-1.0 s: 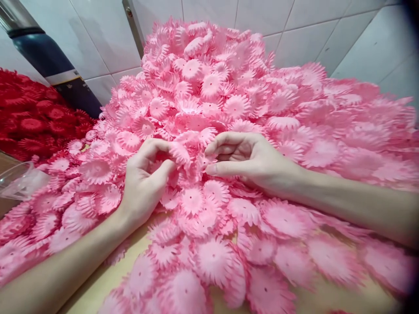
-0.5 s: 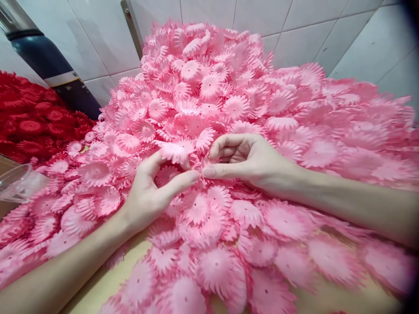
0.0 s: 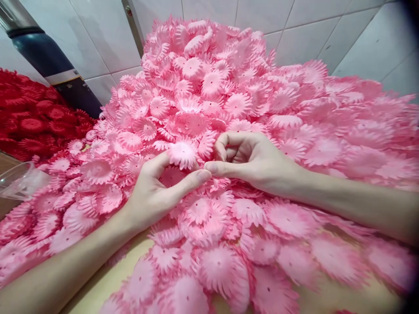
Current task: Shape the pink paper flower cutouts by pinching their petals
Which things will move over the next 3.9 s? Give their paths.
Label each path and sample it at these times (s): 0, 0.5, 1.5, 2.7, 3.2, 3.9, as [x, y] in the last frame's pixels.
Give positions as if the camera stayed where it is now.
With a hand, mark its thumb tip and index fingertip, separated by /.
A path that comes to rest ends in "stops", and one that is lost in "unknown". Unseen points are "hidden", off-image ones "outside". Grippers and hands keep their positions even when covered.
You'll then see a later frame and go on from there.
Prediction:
pink paper flower cutout: [184, 154] [189, 164] hidden hidden hidden hidden
left hand: [207, 174]/[198, 173] [209, 186]/[202, 186] unknown
right hand: [201, 177]/[228, 165] [200, 184]/[223, 175] [206, 182]/[210, 170] [204, 175]/[224, 162] [201, 189]/[229, 173] [206, 162]/[217, 155]

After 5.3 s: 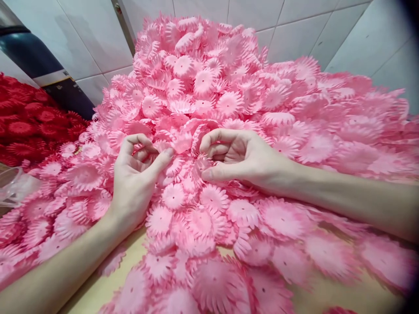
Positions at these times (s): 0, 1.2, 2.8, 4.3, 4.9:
left hand: [174, 153]/[151, 149] [201, 184]/[202, 177] [137, 144]/[148, 154] [202, 182]/[196, 186] [189, 163]/[183, 173]
right hand: [203, 182]/[203, 157] [194, 191]/[213, 173] [198, 167]/[209, 155] [198, 192]/[212, 175] [196, 184]/[204, 164]

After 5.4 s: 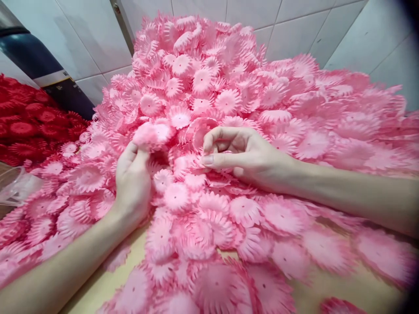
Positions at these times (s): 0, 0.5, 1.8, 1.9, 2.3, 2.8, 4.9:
right hand: [201, 168]/[206, 155] [202, 183]/[204, 164] [197, 181]/[203, 160] [197, 180]/[205, 161] [198, 170]/[202, 160] [201, 177]/[204, 159] unknown

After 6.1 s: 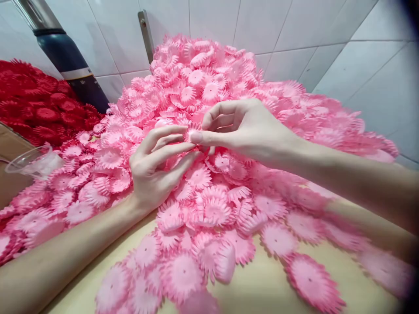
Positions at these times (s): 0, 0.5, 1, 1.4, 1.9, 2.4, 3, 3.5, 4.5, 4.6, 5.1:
pink paper flower cutout: [195, 136] [205, 142] [207, 145] [207, 146] [205, 147] hidden hidden hidden hidden hidden hidden
left hand: [196, 158]/[202, 150] [202, 161]/[200, 141] [200, 152]/[200, 148] [202, 160]/[202, 150] [197, 152]/[198, 151] [201, 161]/[201, 160] [192, 150]/[190, 152] [170, 131]/[170, 139] [203, 159]/[199, 164] [201, 161]/[196, 165] [196, 157]/[194, 163]
right hand: [191, 146]/[201, 138] [200, 153]/[202, 139] [198, 156]/[201, 140] [198, 151]/[198, 143] [198, 150]/[199, 142] [194, 158]/[210, 151] [194, 156]/[208, 148] [196, 151]/[211, 145] [196, 152]/[216, 146] [195, 157]/[216, 150] [195, 162]/[211, 151]

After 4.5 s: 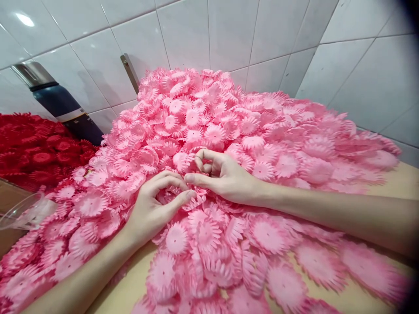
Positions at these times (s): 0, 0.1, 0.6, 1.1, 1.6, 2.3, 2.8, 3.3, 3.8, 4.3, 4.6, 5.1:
left hand: [193, 190]/[190, 195] [192, 191]/[188, 195] [187, 187]/[185, 193] [147, 170]/[153, 176] [165, 173]/[159, 170] [187, 185]/[185, 184] [190, 191]/[194, 193] [185, 188]/[184, 195] [181, 179]/[181, 189] [160, 168]/[158, 174] [158, 168]/[157, 167] [171, 172]/[158, 166]
right hand: [183, 186]/[204, 174] [182, 192]/[204, 178] [182, 198]/[200, 181] [184, 185]/[206, 171] [186, 193]/[201, 174] [186, 186]/[206, 174] [182, 190]/[206, 180] [182, 202]/[203, 183] [185, 188]/[207, 176] [185, 182]/[209, 171] [186, 192]/[200, 174] [184, 185]/[204, 172]

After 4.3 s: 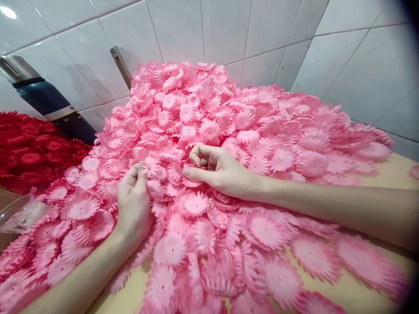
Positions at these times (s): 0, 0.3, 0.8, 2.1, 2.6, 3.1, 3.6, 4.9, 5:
pink paper flower cutout: hidden hidden hidden hidden hidden hidden hidden [151, 178] [146, 171]
left hand: [155, 166]/[153, 172] [153, 167]/[152, 165] [166, 170]/[153, 164] [186, 187]/[182, 193] [185, 188]/[186, 193] [170, 178]/[171, 188] unknown
right hand: [180, 179]/[204, 168] [181, 190]/[196, 171] [179, 183]/[200, 169] [181, 191]/[198, 174] [179, 194]/[192, 179] [179, 192]/[192, 174] [184, 189]/[191, 172] [181, 189]/[197, 172] [182, 188]/[196, 171]

